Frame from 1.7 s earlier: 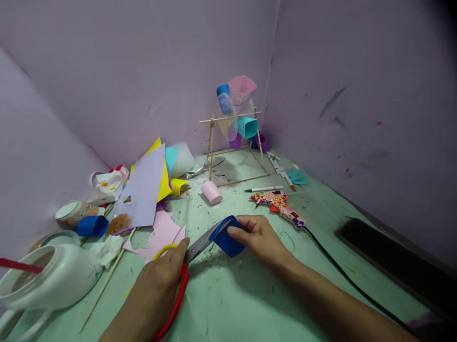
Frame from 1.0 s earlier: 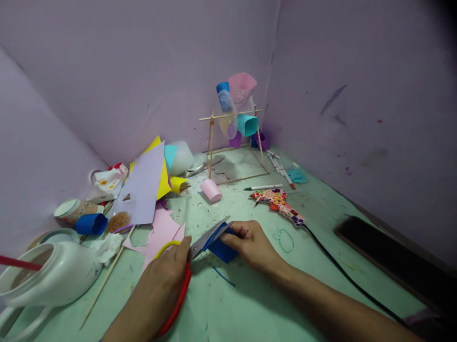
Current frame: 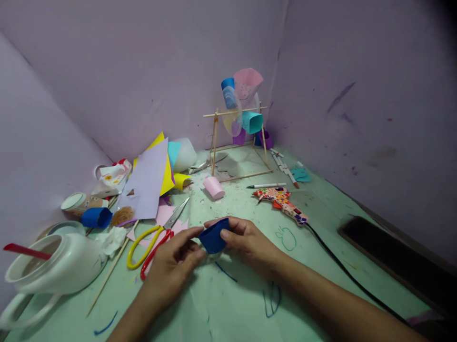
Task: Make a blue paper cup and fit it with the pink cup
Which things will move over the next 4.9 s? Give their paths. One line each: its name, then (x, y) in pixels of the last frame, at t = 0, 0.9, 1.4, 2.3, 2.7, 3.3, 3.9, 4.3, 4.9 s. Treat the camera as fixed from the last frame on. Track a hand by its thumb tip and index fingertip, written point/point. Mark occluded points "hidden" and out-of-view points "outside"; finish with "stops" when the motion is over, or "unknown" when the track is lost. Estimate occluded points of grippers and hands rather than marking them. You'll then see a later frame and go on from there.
blue paper cup: (214, 237) (208, 252) (208, 255) (149, 228) (169, 237) (195, 238) (207, 225) (206, 221) (194, 247)
small pink paper cup: (214, 187) (214, 187) (214, 187) (200, 227) (204, 241) (206, 240) (211, 236) (208, 238) (204, 243)
left hand: (199, 246)/(199, 230) (213, 274)/(214, 240) (217, 273)/(218, 250) (154, 237)/(139, 214) (183, 243)/(164, 222) (194, 251)/(193, 216) (166, 239)/(161, 210) (175, 234)/(177, 224) (193, 242)/(193, 256)
right hand: (220, 235)/(210, 228) (219, 260)/(217, 247) (219, 268)/(219, 266) (200, 241)/(193, 216) (199, 259)/(193, 227) (201, 257)/(195, 226) (203, 248)/(204, 222) (201, 250)/(203, 222) (212, 248)/(194, 232)

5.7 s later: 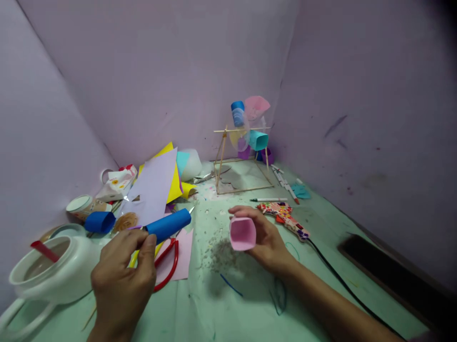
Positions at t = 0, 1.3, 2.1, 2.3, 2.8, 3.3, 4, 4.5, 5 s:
blue paper cup: (168, 225) (211, 247) (215, 244) (217, 246) (208, 250) (218, 243) (210, 251) (200, 248) (206, 251)
small pink paper cup: (243, 234) (204, 188) stops
left hand: (153, 235)/(154, 240) (192, 247)/(195, 258) (209, 259)/(217, 269) (211, 259)/(216, 270) (199, 246)/(196, 257) (213, 255)/(214, 255) (198, 249)/(195, 265) (189, 242)/(188, 248) (197, 247)/(194, 255)
right hand: (233, 238)/(234, 215) (214, 246)/(214, 248) (220, 232)/(226, 240) (219, 230)/(227, 241) (213, 244)/(213, 251) (219, 239)/(226, 246) (212, 248)/(211, 252) (227, 229)/(220, 238) (217, 236)/(221, 248)

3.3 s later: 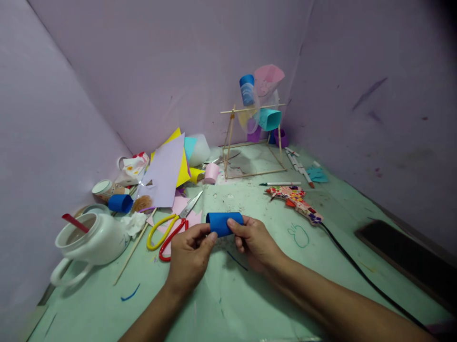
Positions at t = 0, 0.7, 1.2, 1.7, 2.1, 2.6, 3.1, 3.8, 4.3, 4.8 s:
blue paper cup: (224, 223) (215, 230) (206, 227) (212, 230) (208, 228) (209, 229) (205, 226) (211, 228) (219, 246) (220, 244)
left hand: (218, 233)/(219, 234) (204, 228)/(202, 242) (196, 222)/(196, 228) (203, 226)/(201, 233) (199, 222)/(196, 226) (200, 223)/(197, 228) (195, 221)/(195, 227) (199, 221)/(198, 225) (210, 245)/(209, 256) (213, 244)/(219, 241)
right hand: (224, 220)/(231, 227) (217, 227)/(217, 231) (233, 211)/(226, 220) (223, 217)/(226, 228) (222, 216)/(223, 226) (220, 224)/(223, 232) (233, 206)/(225, 219) (225, 217)/(231, 231) (222, 249)/(207, 237) (225, 240)/(212, 229)

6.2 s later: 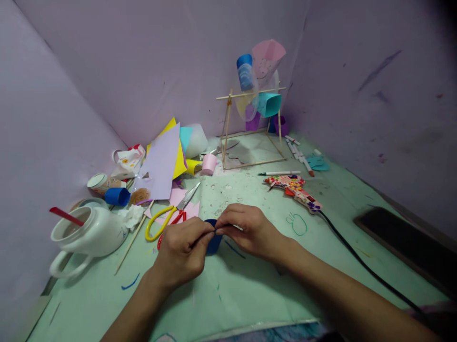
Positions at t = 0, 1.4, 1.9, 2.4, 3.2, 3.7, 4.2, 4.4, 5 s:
blue paper cup: (213, 237) (208, 245) (216, 228) (217, 209) (207, 231) (211, 227) (217, 229) (218, 242) (222, 217)
left hand: (211, 233)/(216, 240) (208, 223)/(210, 224) (208, 212)/(209, 219) (206, 213)/(197, 199) (225, 246)/(217, 230) (230, 242)/(217, 234) (211, 222)/(209, 202) (217, 234)/(221, 228) (212, 219)/(209, 213)
right hand: (217, 229)/(217, 233) (220, 236)/(220, 242) (227, 218)/(231, 221) (229, 207)/(232, 210) (227, 231)/(223, 240) (225, 226)/(226, 230) (227, 221)/(230, 224) (224, 230)/(226, 233) (217, 235)/(212, 207)

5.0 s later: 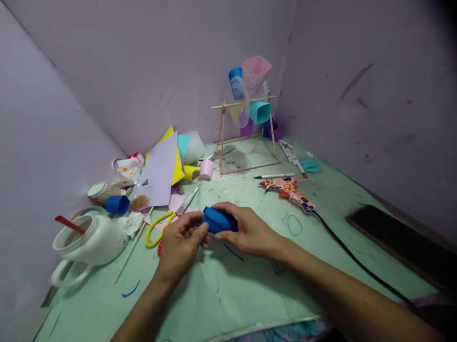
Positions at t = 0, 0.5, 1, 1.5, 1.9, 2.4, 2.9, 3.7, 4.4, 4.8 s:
blue paper cup: (219, 220) (213, 230) (208, 223) (214, 228) (212, 224) (218, 218) (212, 218) (217, 219) stops
left hand: (209, 223)/(207, 217) (207, 223)/(200, 237) (222, 230)/(213, 243) (188, 222)/(184, 230) (211, 231)/(201, 211) (215, 234)/(207, 207) (213, 229)/(211, 211) (220, 229)/(217, 215) (227, 234)/(224, 218) (227, 234)/(226, 231)
right hand: (215, 238)/(209, 211) (215, 227)/(211, 213) (221, 233)/(218, 238) (218, 229)/(223, 213) (217, 227)/(212, 210) (213, 235)/(218, 209) (218, 217)/(215, 202) (228, 212)/(222, 213) (214, 236)/(210, 203) (213, 232)/(211, 212)

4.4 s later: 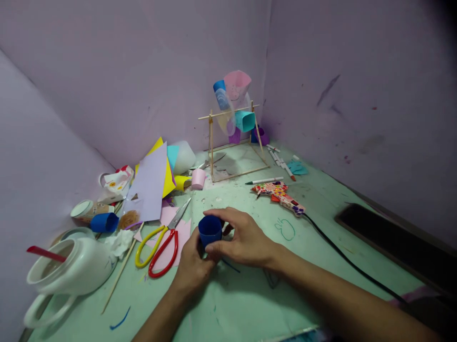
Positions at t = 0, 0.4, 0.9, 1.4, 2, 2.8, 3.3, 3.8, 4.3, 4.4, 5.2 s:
blue paper cup: (211, 232) (210, 234) (211, 235) (211, 243) (204, 249) (183, 229) (209, 240) (207, 244) (221, 238) (222, 239) (183, 243)
small pink paper cup: (198, 179) (198, 179) (198, 179) (198, 179) (198, 179) (199, 182) (225, 234) (222, 238) (251, 227) (251, 233) (314, 218)
left hand: (221, 246)/(217, 229) (221, 246)/(220, 243) (212, 241)/(212, 250) (204, 240)/(204, 247) (215, 276)/(220, 252) (194, 242)/(189, 225) (223, 253)/(212, 233) (221, 258)/(216, 236) (234, 249)/(225, 239) (235, 253)/(227, 242) (197, 247)/(191, 252)
right hand: (207, 250)/(202, 216) (206, 246)/(203, 225) (208, 239)/(207, 227) (209, 238)/(211, 236) (205, 240)/(205, 235) (199, 181)/(197, 179) (229, 240)/(222, 245) (229, 249)/(224, 252) (253, 233)/(250, 237) (256, 241)/(253, 245) (329, 226)/(332, 225)

